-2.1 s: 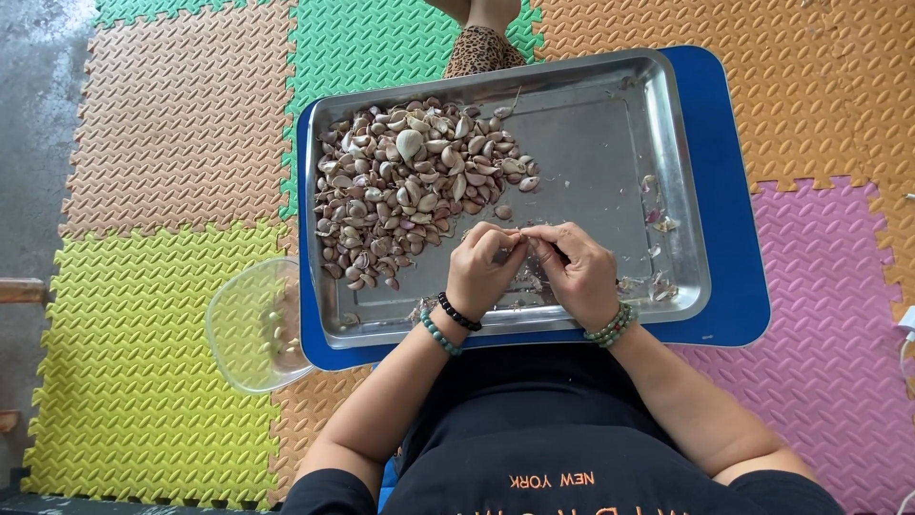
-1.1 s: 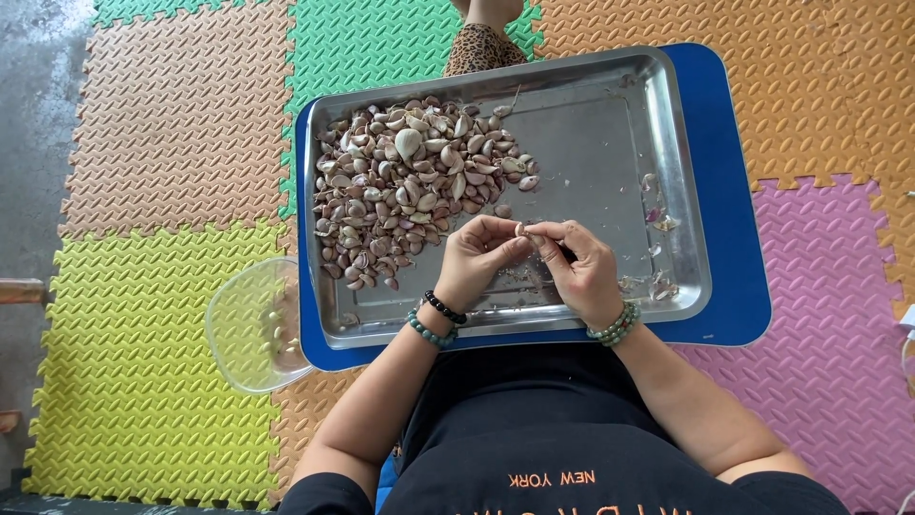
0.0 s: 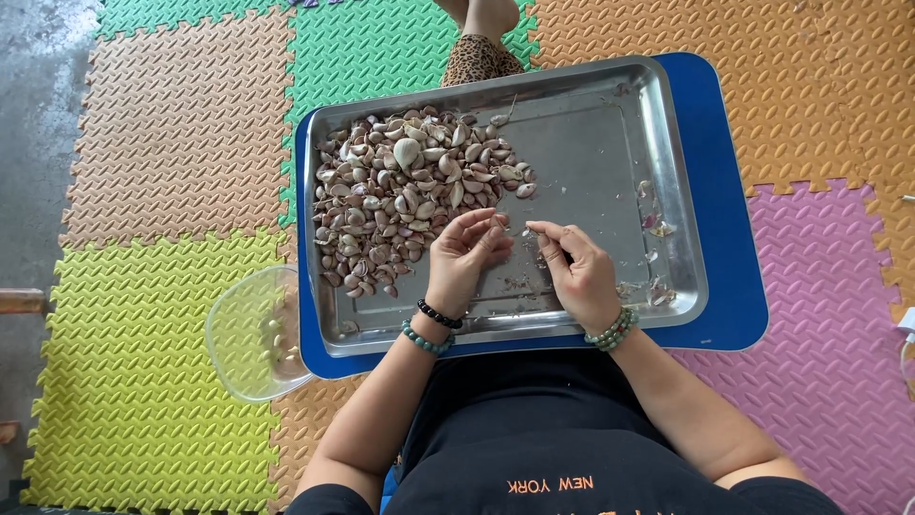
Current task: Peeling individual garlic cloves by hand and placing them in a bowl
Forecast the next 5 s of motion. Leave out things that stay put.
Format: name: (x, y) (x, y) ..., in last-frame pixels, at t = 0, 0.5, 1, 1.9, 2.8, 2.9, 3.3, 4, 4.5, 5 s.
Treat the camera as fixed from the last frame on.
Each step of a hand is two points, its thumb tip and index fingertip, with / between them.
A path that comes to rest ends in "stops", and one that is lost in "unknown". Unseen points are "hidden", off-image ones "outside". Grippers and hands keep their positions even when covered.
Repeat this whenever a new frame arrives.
small garlic clove: (500, 220) (505, 225) (512, 234) stops
left hand: (496, 228)/(492, 209) (504, 236)/(499, 212) (515, 246)/(510, 222) (506, 237)/(507, 226) (502, 232)/(511, 223) (500, 230)/(509, 217) (499, 231)/(503, 216) (503, 237)/(509, 222) stops
right hand: (543, 237)/(529, 231) (533, 243)/(526, 239) (527, 249)/(521, 237) (529, 246)/(519, 240) (536, 240)/(527, 233) (537, 240)/(526, 231) (527, 248)/(534, 241) (520, 250)/(513, 243) (523, 251)/(514, 245) (527, 247)/(518, 237)

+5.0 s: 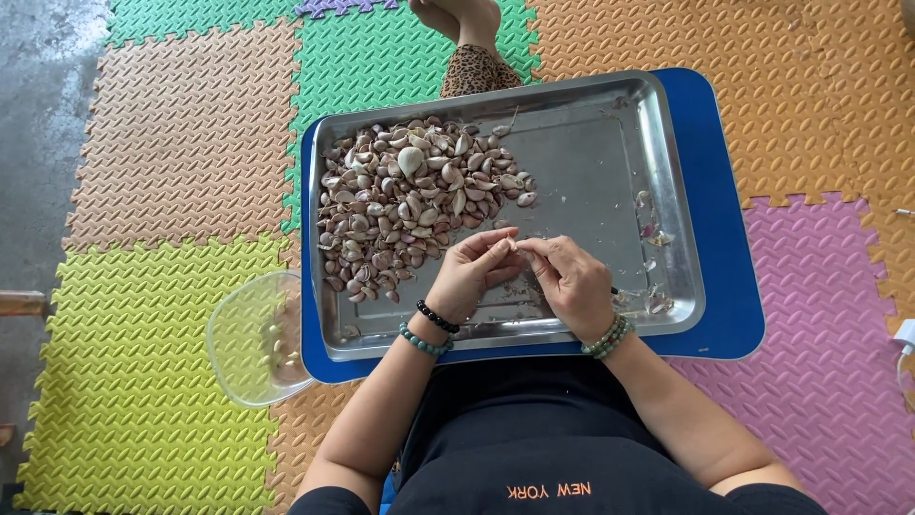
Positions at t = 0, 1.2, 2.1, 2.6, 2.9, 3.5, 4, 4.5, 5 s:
left hand: (505, 243)/(512, 231) (512, 252)/(521, 238) (514, 255)/(522, 239) (517, 256)/(522, 238) stops

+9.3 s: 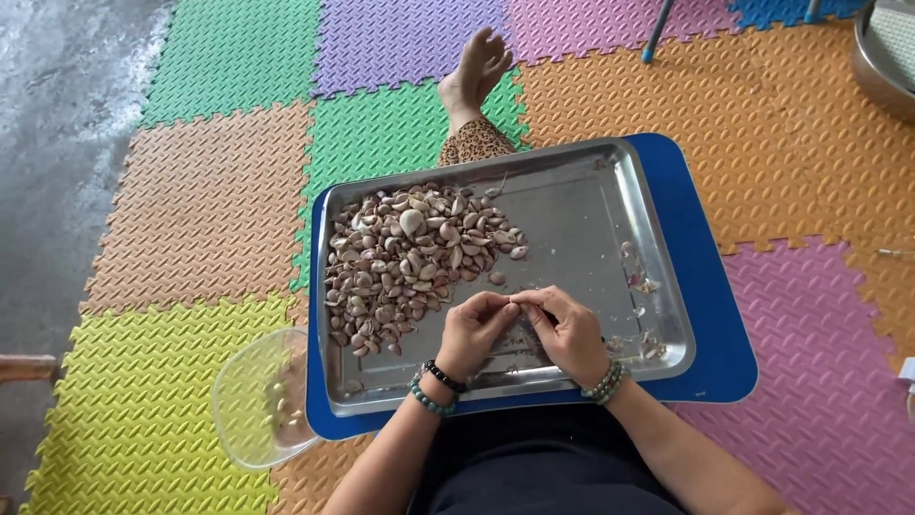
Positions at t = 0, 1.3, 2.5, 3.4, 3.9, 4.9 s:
right hand: (523, 305)/(511, 302) (526, 304)/(513, 298) (525, 303)/(513, 296) (537, 300)/(522, 287) (526, 302)/(516, 281) (525, 299)/(511, 295)

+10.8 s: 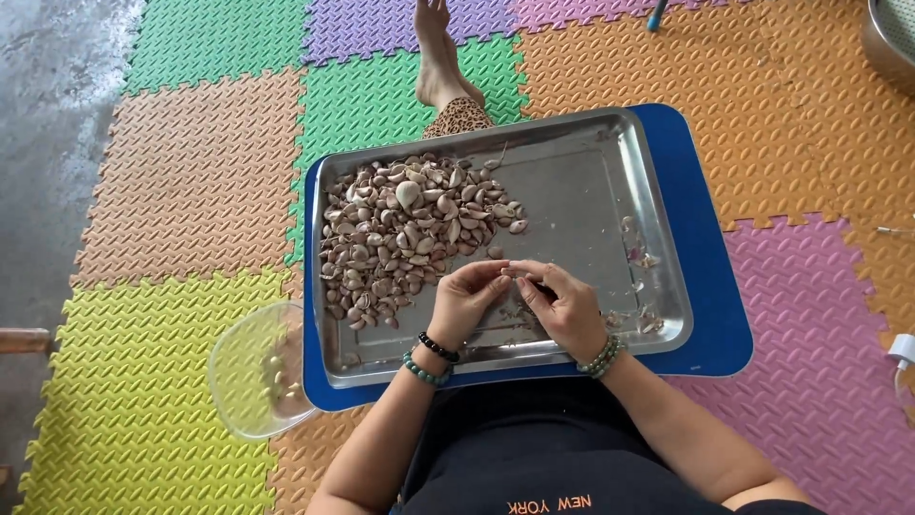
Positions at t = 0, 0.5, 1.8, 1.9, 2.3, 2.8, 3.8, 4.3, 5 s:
left hand: (508, 280)/(505, 264) (515, 285)/(510, 274) (513, 282)/(507, 273) (514, 282)/(508, 275) (515, 284)/(505, 283) (515, 285)/(505, 283) (514, 283)/(509, 270) stops

